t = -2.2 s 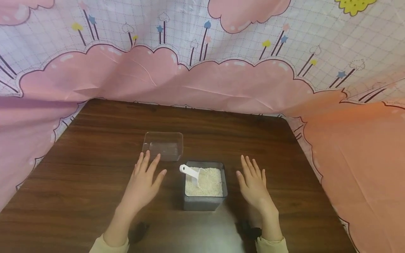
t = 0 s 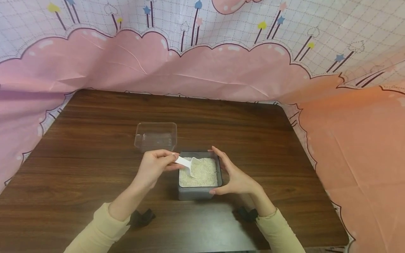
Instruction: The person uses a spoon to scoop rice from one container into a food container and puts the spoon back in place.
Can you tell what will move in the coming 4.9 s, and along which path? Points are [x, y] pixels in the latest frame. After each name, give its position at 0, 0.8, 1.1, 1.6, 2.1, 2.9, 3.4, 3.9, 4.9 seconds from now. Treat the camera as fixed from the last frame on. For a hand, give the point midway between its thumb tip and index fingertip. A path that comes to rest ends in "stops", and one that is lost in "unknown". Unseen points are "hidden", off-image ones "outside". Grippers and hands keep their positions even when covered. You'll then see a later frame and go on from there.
white plastic scoop: [189, 164] [187, 163] [186, 163] [185, 162] [185, 161] [183, 160] [180, 154] [153, 130] [150, 132]
left hand: [182, 157] [177, 157] [176, 157] [173, 157] [172, 156] [167, 156] [161, 150] [135, 130] [134, 129]

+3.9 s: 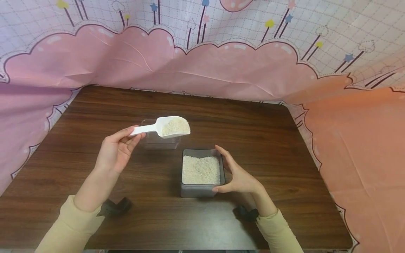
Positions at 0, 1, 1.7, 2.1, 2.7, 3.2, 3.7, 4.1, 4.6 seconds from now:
white plastic scoop: [158, 127] [154, 129] [159, 128] [155, 120] [157, 115] [182, 145] [185, 154] [190, 162] [193, 167]
left hand: [140, 127] [138, 126] [155, 117] [156, 112] [142, 108] [169, 132] [182, 140] [185, 150] [185, 156]

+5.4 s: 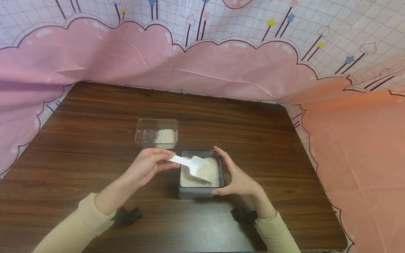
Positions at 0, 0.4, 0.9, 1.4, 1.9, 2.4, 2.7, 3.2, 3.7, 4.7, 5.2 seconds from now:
white plastic scoop: [191, 164] [189, 159] [184, 153] [175, 140] [150, 117] [141, 121] [142, 128] [146, 129] [147, 126] [163, 133] [182, 149]
left hand: [179, 157] [176, 152] [169, 146] [159, 135] [133, 116] [125, 120] [129, 124] [137, 121] [146, 117] [148, 123] [174, 134]

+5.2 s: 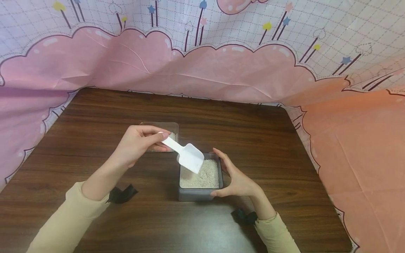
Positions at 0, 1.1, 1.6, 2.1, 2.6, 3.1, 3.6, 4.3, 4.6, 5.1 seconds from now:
white plastic scoop: [181, 150] [192, 166] [192, 167] [192, 167] [188, 165] [184, 161] [179, 152] [158, 137] [145, 130] [138, 130]
left hand: [172, 136] [184, 156] [181, 160] [180, 160] [176, 159] [170, 157] [164, 149] [144, 137] [131, 132] [126, 130]

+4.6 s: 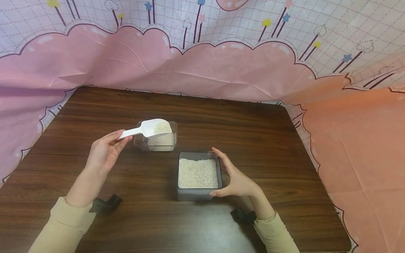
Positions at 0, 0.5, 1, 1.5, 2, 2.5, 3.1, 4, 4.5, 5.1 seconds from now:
white plastic scoop: [142, 129] [136, 129] [139, 133] [140, 130] [142, 122] [158, 127] [179, 151] [188, 166] stops
left hand: [128, 131] [123, 129] [127, 128] [136, 121] [138, 115] [144, 115] [174, 135] [187, 155] [182, 157] [178, 156]

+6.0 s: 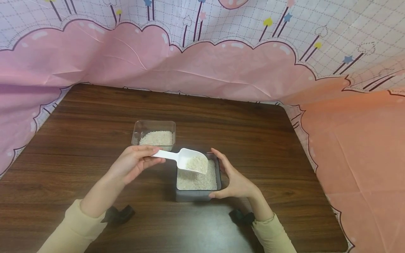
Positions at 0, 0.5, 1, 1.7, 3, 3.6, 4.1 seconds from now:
white plastic scoop: [178, 157] [167, 145] [143, 125] [144, 133] [156, 126] [178, 150] [186, 161]
left hand: [163, 150] [151, 140] [127, 123] [133, 128] [142, 117] [172, 136] [185, 150]

